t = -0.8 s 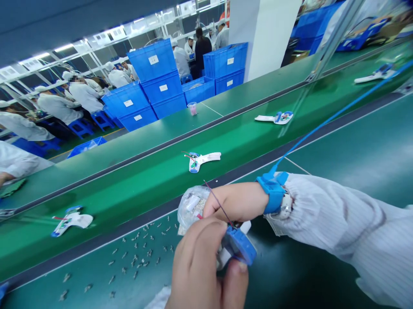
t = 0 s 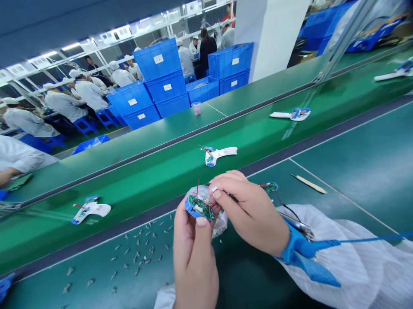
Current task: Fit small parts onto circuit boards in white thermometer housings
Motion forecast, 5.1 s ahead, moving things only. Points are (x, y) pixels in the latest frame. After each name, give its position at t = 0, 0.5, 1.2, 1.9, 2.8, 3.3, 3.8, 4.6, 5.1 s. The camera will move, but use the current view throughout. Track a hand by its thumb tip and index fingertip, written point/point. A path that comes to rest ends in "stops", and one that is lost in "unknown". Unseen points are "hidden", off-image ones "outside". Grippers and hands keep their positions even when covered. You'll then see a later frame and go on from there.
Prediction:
white thermometer housing with circuit board: (208, 213) (215, 224) (222, 240) (224, 234) (220, 200) (250, 120) stops
white thermometer housing with circuit board: (218, 154) (218, 154) (218, 154) (218, 154) (218, 154) (263, 130) (260, 166) hidden hidden
left hand: (200, 209)/(197, 190) (203, 224)/(190, 198) (211, 238)/(201, 204) (221, 242)/(207, 201) (224, 227)/(204, 194) unknown
right hand: (216, 189)/(212, 205) (217, 201)/(234, 224) (225, 219)/(245, 245) (229, 221)/(259, 239) (220, 183)/(229, 191) (268, 129)/(270, 124) (259, 174)/(251, 171) (262, 202)/(252, 205) (262, 269)/(284, 292)

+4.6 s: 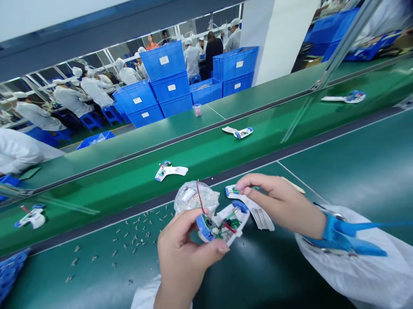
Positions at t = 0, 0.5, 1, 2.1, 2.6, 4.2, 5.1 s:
white thermometer housing with circuit board: (170, 171) (170, 171) (170, 171) (170, 171) (170, 171) (226, 150) (246, 269)
left hand: (232, 236)/(212, 215) (231, 244)/(218, 244) (196, 230)/(198, 227) (213, 245)/(214, 215) (214, 245)/(211, 211) (222, 224)/(220, 209) (228, 222)/(233, 218)
right hand: (240, 194)/(232, 196) (226, 236)/(240, 253) (220, 232)/(204, 238) (225, 228)/(238, 253) (226, 227)/(251, 249) (230, 155)/(230, 152) (257, 220)/(250, 229)

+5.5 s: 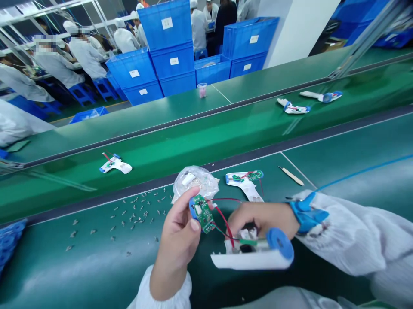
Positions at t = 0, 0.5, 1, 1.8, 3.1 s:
white thermometer housing with circuit board: (244, 249) (223, 224) (222, 222) (204, 202) (227, 214)
left hand: (199, 220)/(197, 190) (219, 220)/(203, 196) (220, 228)/(207, 203) (210, 215)/(190, 196) (231, 220)/(215, 190)
right hand: (248, 257)/(230, 251) (219, 210)/(218, 216) (213, 185)/(206, 190) (212, 196)/(214, 210) (229, 203)/(244, 231)

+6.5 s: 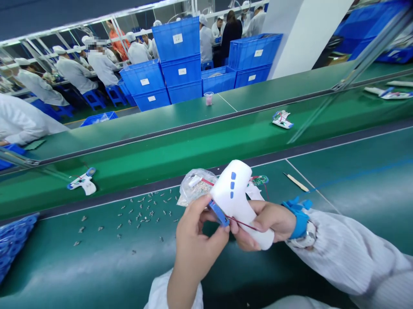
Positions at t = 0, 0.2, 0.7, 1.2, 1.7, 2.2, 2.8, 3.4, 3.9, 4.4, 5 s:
white thermometer housing with circuit board: (236, 201) (235, 203) (228, 218) (228, 239) (233, 231) (239, 220) hidden (243, 215) (239, 209) (259, 126) (259, 126)
white thermometer housing with circuit board: (83, 181) (83, 181) (83, 181) (83, 181) (83, 181) (83, 181) (83, 181) (83, 181) (83, 181) (83, 181) (149, 173)
left hand: (223, 222)/(214, 197) (212, 220)/(223, 204) (204, 231)/(200, 209) (216, 255)/(212, 216) (229, 238)/(211, 216) (224, 232)/(213, 206) (230, 243)/(221, 210) (240, 250)/(212, 207) (231, 234)/(211, 196) (239, 255)/(230, 217) (192, 230)/(194, 217)
right hand: (255, 227)/(235, 230) (253, 226)/(235, 232) (257, 250)/(233, 255) (215, 213)/(216, 224) (216, 214)/(224, 226) (226, 218)/(241, 240) (241, 223)/(259, 247) (237, 230)/(267, 250) (230, 195)/(237, 207) (195, 156)/(197, 156) (168, 174)/(170, 171)

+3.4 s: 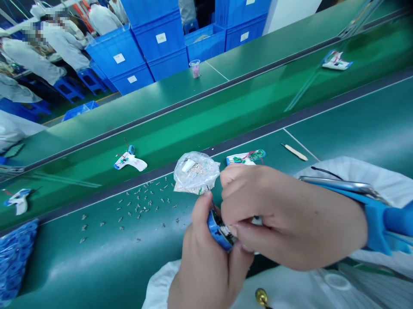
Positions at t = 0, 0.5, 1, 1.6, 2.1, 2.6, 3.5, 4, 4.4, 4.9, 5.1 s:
white thermometer housing with circuit board: hidden (231, 199) (251, 88) stops
white thermometer housing with circuit board: (130, 160) (130, 160) (130, 160) (118, 171) hidden hidden (209, 282) (243, 300) (237, 279) hidden hidden
left hand: (238, 232)/(206, 194) (228, 215)/(205, 181) (238, 233)/(228, 198) (190, 216)/(191, 203) (206, 234)/(186, 199) (211, 241)/(194, 211) (242, 254)/(224, 233) (233, 240)/(246, 236) (242, 245)/(238, 233) (199, 224)/(199, 210) (203, 219)/(208, 209)
right hand: (233, 217)/(266, 235) (225, 177)/(233, 188) (186, 140)/(189, 139) (159, 163)/(161, 160) (255, 251)/(229, 237) (219, 190)/(214, 186) unknown

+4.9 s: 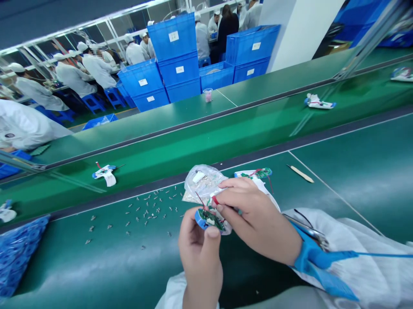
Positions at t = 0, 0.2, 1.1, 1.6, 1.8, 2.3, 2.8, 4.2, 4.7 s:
white thermometer housing with circuit board: (216, 219) (218, 218) (232, 227) (239, 240) (240, 243) (239, 240) (236, 240) (265, 116) (265, 116)
white thermometer housing with circuit board: (105, 173) (105, 173) (105, 173) (105, 173) (105, 173) (105, 173) (105, 173) (167, 161) (253, 233)
left hand: (214, 222)/(212, 213) (217, 219)/(220, 214) (223, 229)/(216, 211) (228, 241)/(222, 215) (228, 242)/(224, 216) (233, 242)/(228, 208) (239, 245)/(226, 213) (208, 226)/(211, 218) (209, 225)/(214, 202)
right hand: (221, 200)/(226, 218) (222, 200)/(218, 215) (226, 209)/(244, 231) (237, 223)/(250, 244) (240, 228)/(258, 248) (238, 228)/(264, 245) (238, 229)/(264, 248) (173, 165)/(175, 167) (277, 246)/(248, 229)

